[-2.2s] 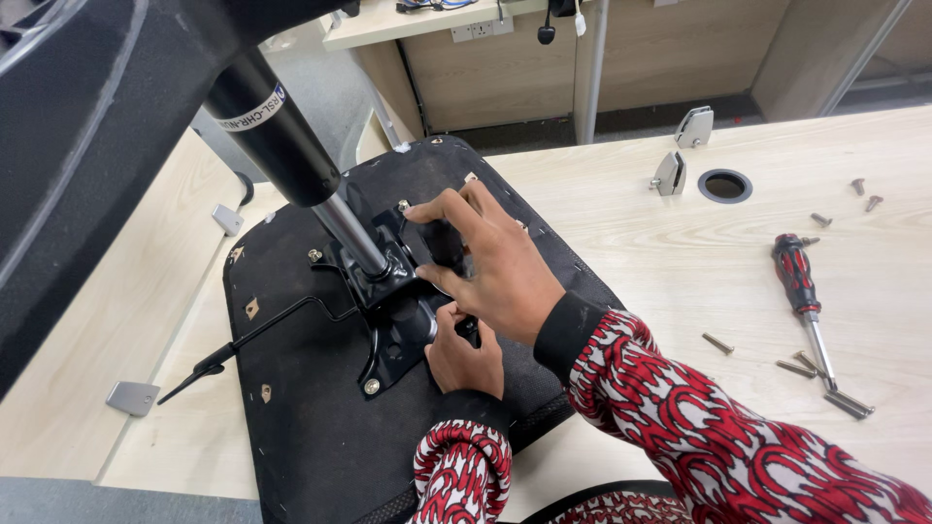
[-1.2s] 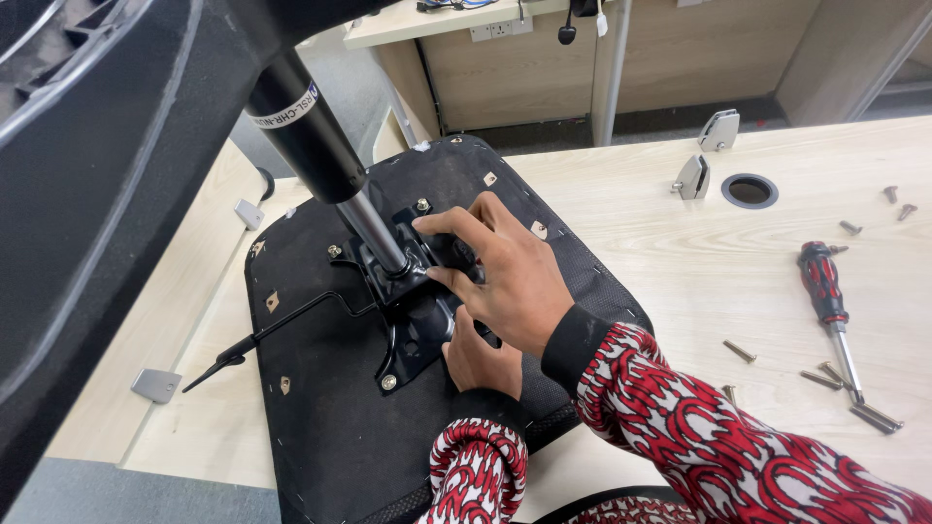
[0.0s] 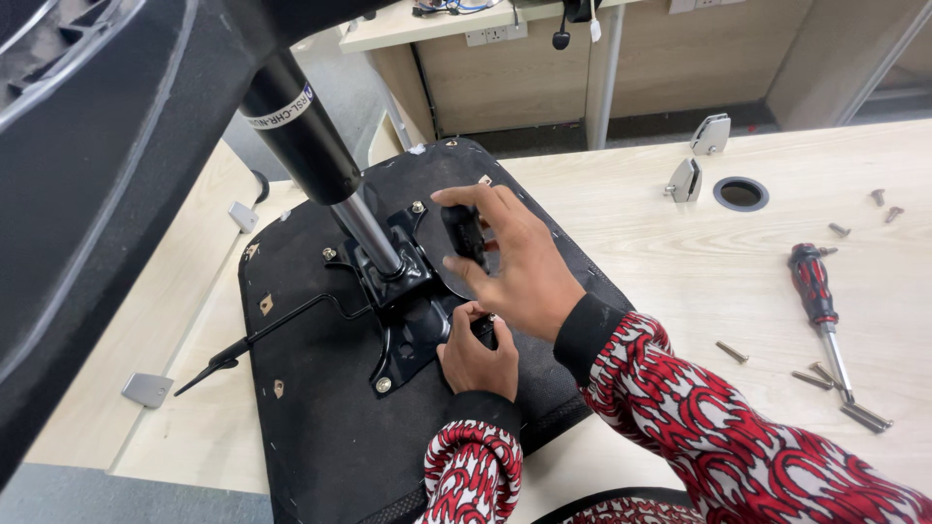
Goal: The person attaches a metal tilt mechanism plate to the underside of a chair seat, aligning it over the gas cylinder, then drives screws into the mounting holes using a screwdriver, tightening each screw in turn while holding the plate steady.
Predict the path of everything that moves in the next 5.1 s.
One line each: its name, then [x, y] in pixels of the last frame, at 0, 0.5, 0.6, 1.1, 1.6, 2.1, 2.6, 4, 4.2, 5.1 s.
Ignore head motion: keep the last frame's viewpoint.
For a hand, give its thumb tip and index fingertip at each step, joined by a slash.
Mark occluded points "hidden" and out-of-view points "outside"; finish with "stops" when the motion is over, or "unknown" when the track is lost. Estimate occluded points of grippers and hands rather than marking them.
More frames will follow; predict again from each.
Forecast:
black-handled screwdriver: [467, 242] [471, 240] [469, 242] [452, 257] [460, 255] [458, 249] [449, 256] [461, 244] stops
right hand: [451, 266]/[442, 199] [452, 264]/[447, 199] [448, 270]/[441, 199] [442, 278]/[415, 217] [442, 276]/[429, 224] [448, 270]/[424, 210] [447, 281]/[412, 223] [449, 269]/[430, 208] [449, 267]/[435, 208] [452, 272]/[431, 215]

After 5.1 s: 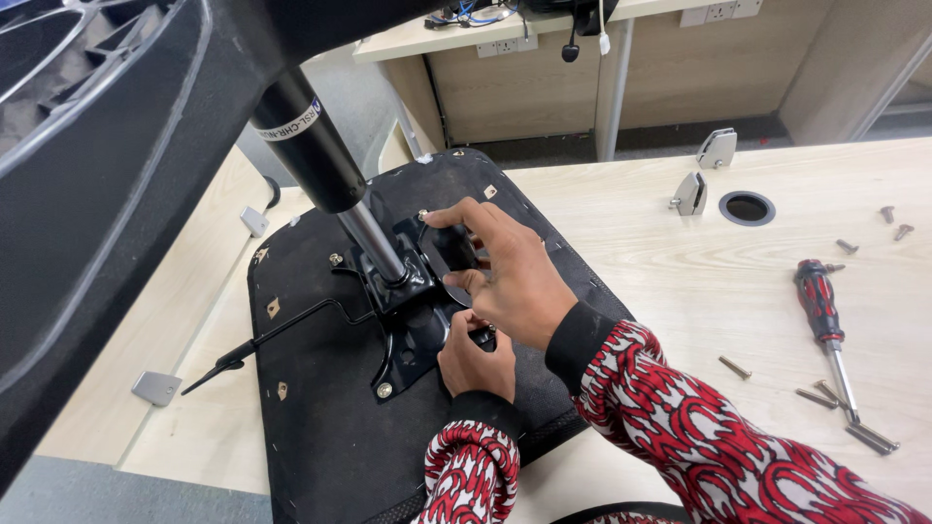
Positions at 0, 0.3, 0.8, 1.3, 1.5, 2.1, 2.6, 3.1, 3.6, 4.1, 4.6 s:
black-handled screwdriver: [460, 253] [454, 260] [464, 254] [457, 270] [457, 259] [458, 261] [472, 256] [473, 251] [462, 251] [458, 263] [496, 247]
right hand: [453, 279]/[433, 222] [441, 282]/[419, 227] [452, 280]/[437, 223] [448, 292]/[422, 242] [448, 281]/[427, 228] [449, 285]/[426, 228] [457, 275]/[445, 217] [462, 272]/[449, 206] [458, 277]/[441, 213] [446, 291]/[435, 238] [488, 255]/[492, 198]

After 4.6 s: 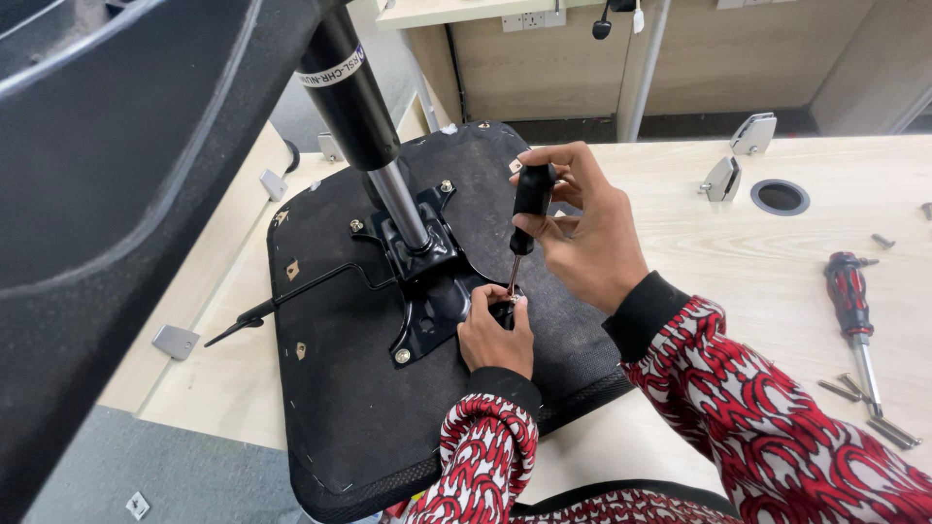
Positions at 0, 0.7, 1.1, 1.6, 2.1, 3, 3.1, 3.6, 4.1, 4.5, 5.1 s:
black-handled screwdriver: [527, 214] [507, 223] [511, 213] [498, 220] [504, 218] [510, 225] [511, 226] [509, 221] [502, 214] [512, 221] [499, 216]
right hand: [518, 223]/[528, 162] [532, 226]/[496, 178] [514, 223]/[500, 167] [494, 232]/[482, 173] [491, 230]/[491, 172] [533, 232]/[500, 180] [534, 230]/[498, 183] [522, 228]/[500, 173] [493, 235]/[489, 167] [503, 232]/[500, 172] [495, 227]/[489, 173]

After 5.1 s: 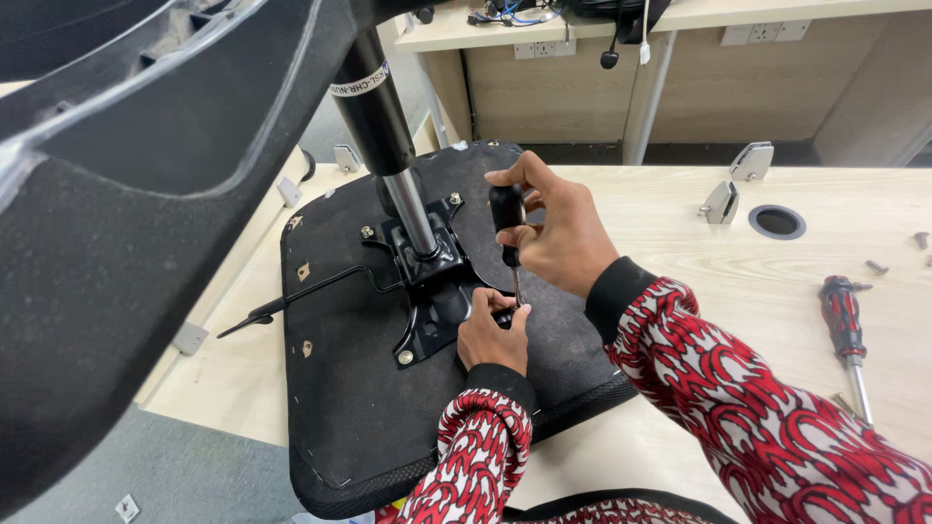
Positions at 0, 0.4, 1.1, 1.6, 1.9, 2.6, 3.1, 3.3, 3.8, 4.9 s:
right hand: [505, 236]/[501, 185] [526, 234]/[515, 186] [509, 245]/[494, 196] [526, 239]/[502, 194] [531, 232]/[510, 184] [508, 233]/[533, 182] [494, 242]/[511, 192] [486, 250]/[501, 193] [482, 243]/[483, 185] [482, 262]/[485, 190]

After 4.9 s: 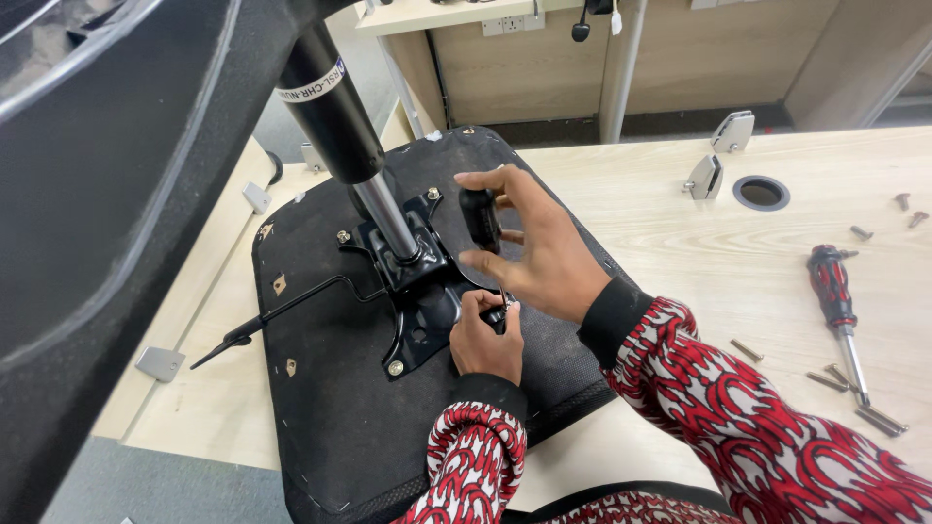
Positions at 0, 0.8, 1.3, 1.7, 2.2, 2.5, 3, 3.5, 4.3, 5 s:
right hand: [467, 263]/[465, 186] [468, 245]/[482, 189] [468, 232]/[487, 181] [468, 243]/[477, 166] [472, 249]/[478, 184] [472, 251]/[470, 183] [475, 252]/[474, 186] [480, 252]/[477, 179] [482, 250]/[473, 181] [476, 250]/[468, 187]

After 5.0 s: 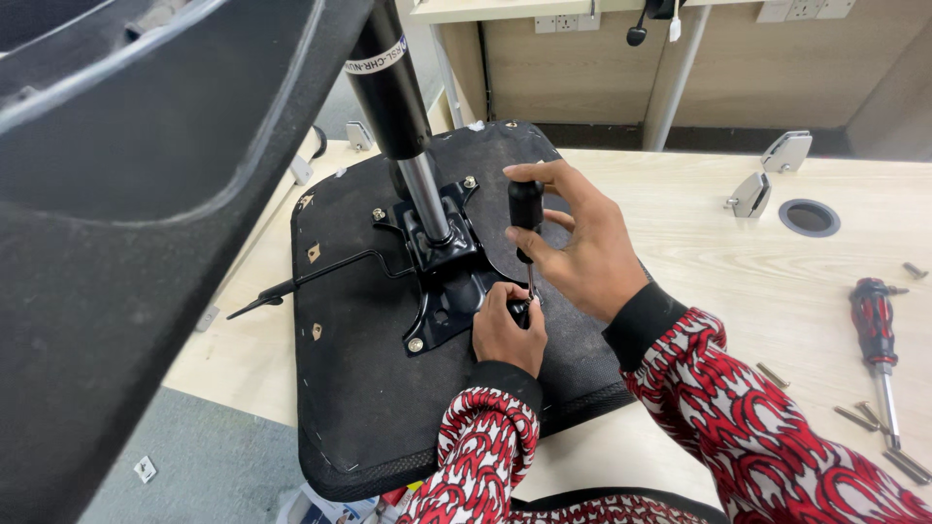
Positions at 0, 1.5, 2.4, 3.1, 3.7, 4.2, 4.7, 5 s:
right hand: [509, 237]/[509, 173] [498, 243]/[498, 179] [507, 245]/[502, 179] [497, 245]/[507, 185] [505, 241]/[520, 176] [511, 217]/[538, 166] [508, 225]/[517, 166] [503, 240]/[501, 174]

